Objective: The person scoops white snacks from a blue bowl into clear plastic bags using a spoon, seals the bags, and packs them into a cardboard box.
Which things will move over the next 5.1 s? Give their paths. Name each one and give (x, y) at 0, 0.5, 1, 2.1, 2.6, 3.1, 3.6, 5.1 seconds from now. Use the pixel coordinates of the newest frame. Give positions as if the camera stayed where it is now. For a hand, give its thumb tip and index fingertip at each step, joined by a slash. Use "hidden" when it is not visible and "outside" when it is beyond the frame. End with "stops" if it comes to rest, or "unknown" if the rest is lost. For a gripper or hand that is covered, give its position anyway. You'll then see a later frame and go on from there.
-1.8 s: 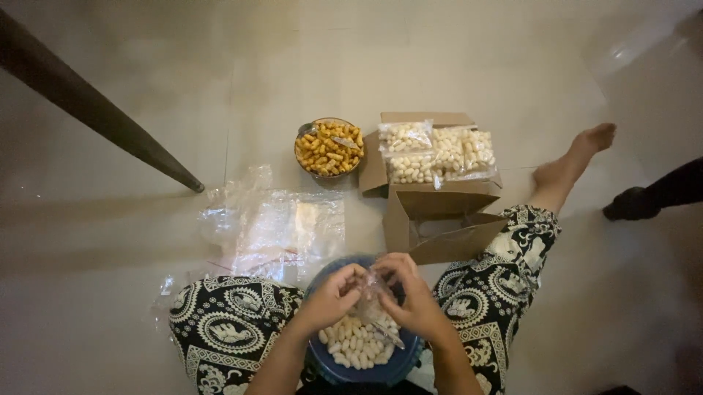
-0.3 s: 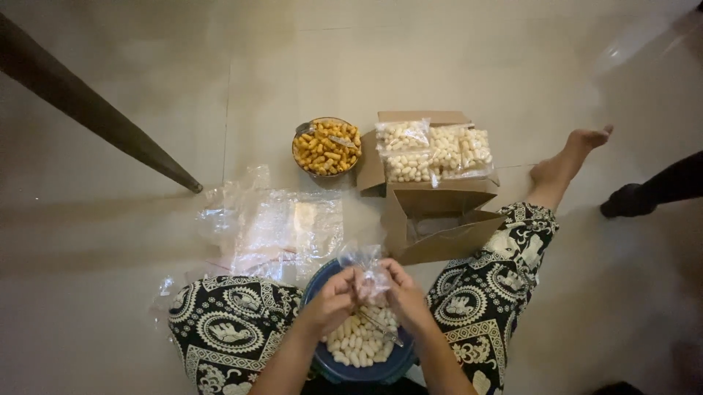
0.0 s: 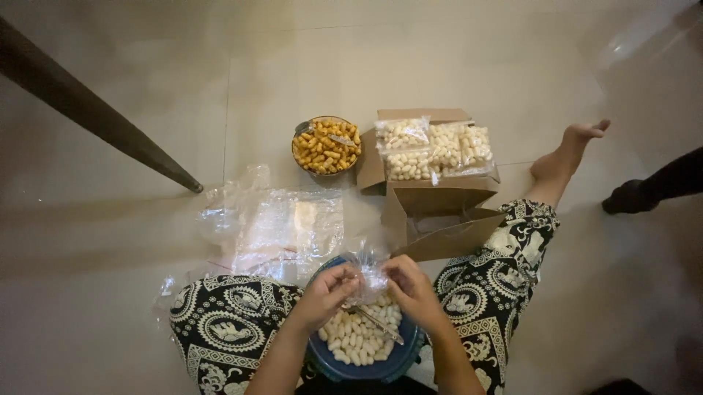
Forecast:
small clear plastic bag: (368, 274) (385, 295) (370, 293) (363, 295) (372, 264) (377, 261) (362, 268) (368, 269)
left hand: (356, 286)/(363, 278) (366, 298)/(384, 296) (347, 292)/(354, 295) (341, 271)/(348, 290) (364, 286)/(352, 275) (364, 284)/(353, 278) (347, 289)/(348, 286) (361, 307)/(360, 284)
right hand: (384, 285)/(376, 270) (402, 269)/(390, 266) (380, 288)/(367, 275) (375, 295)/(378, 275) (392, 266)/(394, 278) (394, 271)/(409, 256) (415, 263)/(412, 246) (395, 268)/(399, 271)

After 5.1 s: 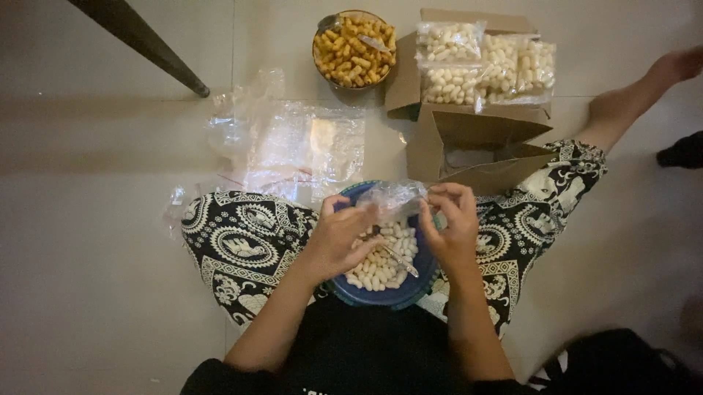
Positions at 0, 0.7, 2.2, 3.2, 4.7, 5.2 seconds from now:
small clear plastic bag: (392, 200) (387, 196) (392, 202) (385, 206) (374, 218) (377, 228)
left hand: (380, 239)/(381, 215) (379, 228)/(354, 173) (380, 238)/(357, 176) (379, 237)/(353, 170) (355, 236)/(345, 174) (362, 244)/(363, 187)
right hand: (422, 201)/(426, 205) (457, 195)/(462, 193) (412, 211)/(421, 180) (420, 215)/(431, 181) (413, 244)/(416, 227) (390, 268)/(397, 216)

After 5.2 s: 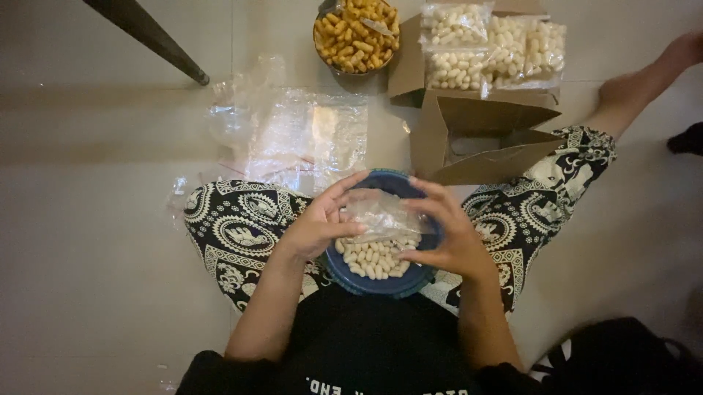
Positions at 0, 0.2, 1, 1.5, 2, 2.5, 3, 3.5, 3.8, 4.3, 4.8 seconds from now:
small clear plastic bag: (381, 215) (374, 208) (388, 208) (387, 187) (394, 186) (395, 180) (389, 198) (378, 229) (365, 221) (348, 213) (332, 209)
metal spoon: (398, 246) (398, 246) (398, 246) (398, 246) (398, 246) (398, 246) (398, 246) (398, 246) (398, 246) (380, 226) (380, 220)
left hand: (366, 231)/(367, 174) (353, 217)/(354, 166) (370, 227)/(370, 188) (369, 205)/(368, 168) (371, 201)/(371, 161) (361, 195)/(370, 164) (379, 208)/(367, 217) (382, 261)/(387, 186) (372, 248)/(366, 184) (361, 240)/(342, 178) (347, 237)/(326, 171)
right hand: (394, 255)/(402, 203) (426, 211)/(453, 225) (408, 209)/(405, 203) (386, 213)/(396, 170) (418, 203)/(401, 181) (432, 192)/(429, 170) (395, 218)/(398, 170) (400, 224)/(386, 197) (404, 215)/(406, 208) (397, 236)/(403, 228) (410, 231)/(403, 224)

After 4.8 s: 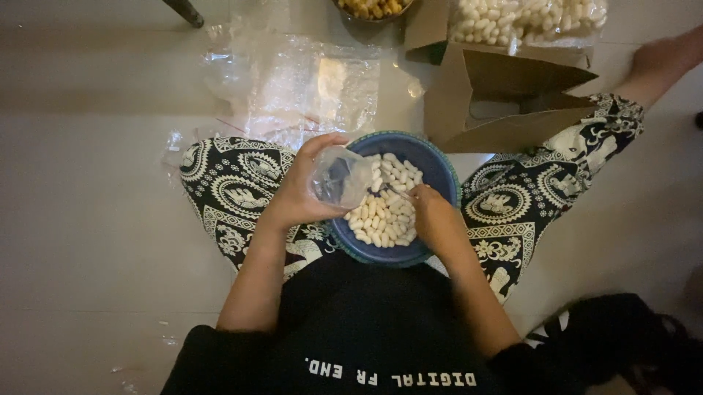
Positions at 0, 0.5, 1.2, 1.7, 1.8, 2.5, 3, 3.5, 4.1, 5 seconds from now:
small clear plastic bag: (342, 178) (373, 176) (385, 188) (398, 190) (398, 191) (388, 180) (380, 181) (380, 183) (381, 189) (387, 190)
metal spoon: (398, 191) (463, 205) (437, 237) (465, 244) (465, 243) (481, 239) (457, 265) (468, 290) (426, 239) (507, 269)
left hand: (356, 208)/(336, 136) (379, 199)/(377, 137) (388, 220)/(391, 157) (401, 221)/(399, 165) (397, 219)/(401, 166) (390, 203)/(386, 164) (387, 199)/(375, 165) (387, 197)/(371, 167) (395, 208)/(375, 173) (387, 214)/(374, 172)
right hand: (419, 205)/(412, 197) (485, 209)/(484, 206) (445, 203)/(452, 191) (446, 185)/(432, 197) (461, 190)/(445, 202) (520, 200)/(500, 200) (495, 187)/(470, 192) (481, 215)/(463, 208) (425, 187)/(417, 186) (558, 205)/(526, 198)

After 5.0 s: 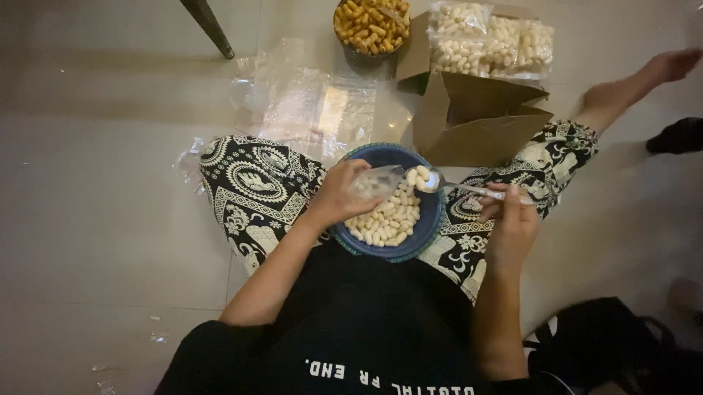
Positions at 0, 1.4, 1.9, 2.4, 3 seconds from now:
metal spoon: (464, 188) (420, 198) (422, 185) (431, 182) (435, 202)
left hand: (376, 205)/(366, 166) (387, 207)/(383, 183) (387, 220)/(375, 152) (360, 167)/(361, 165) (365, 176)/(363, 160)
right hand: (519, 188)/(494, 186) (450, 204)/(430, 199) (433, 186)/(418, 187) (453, 177)/(436, 175) (436, 197)/(426, 193)

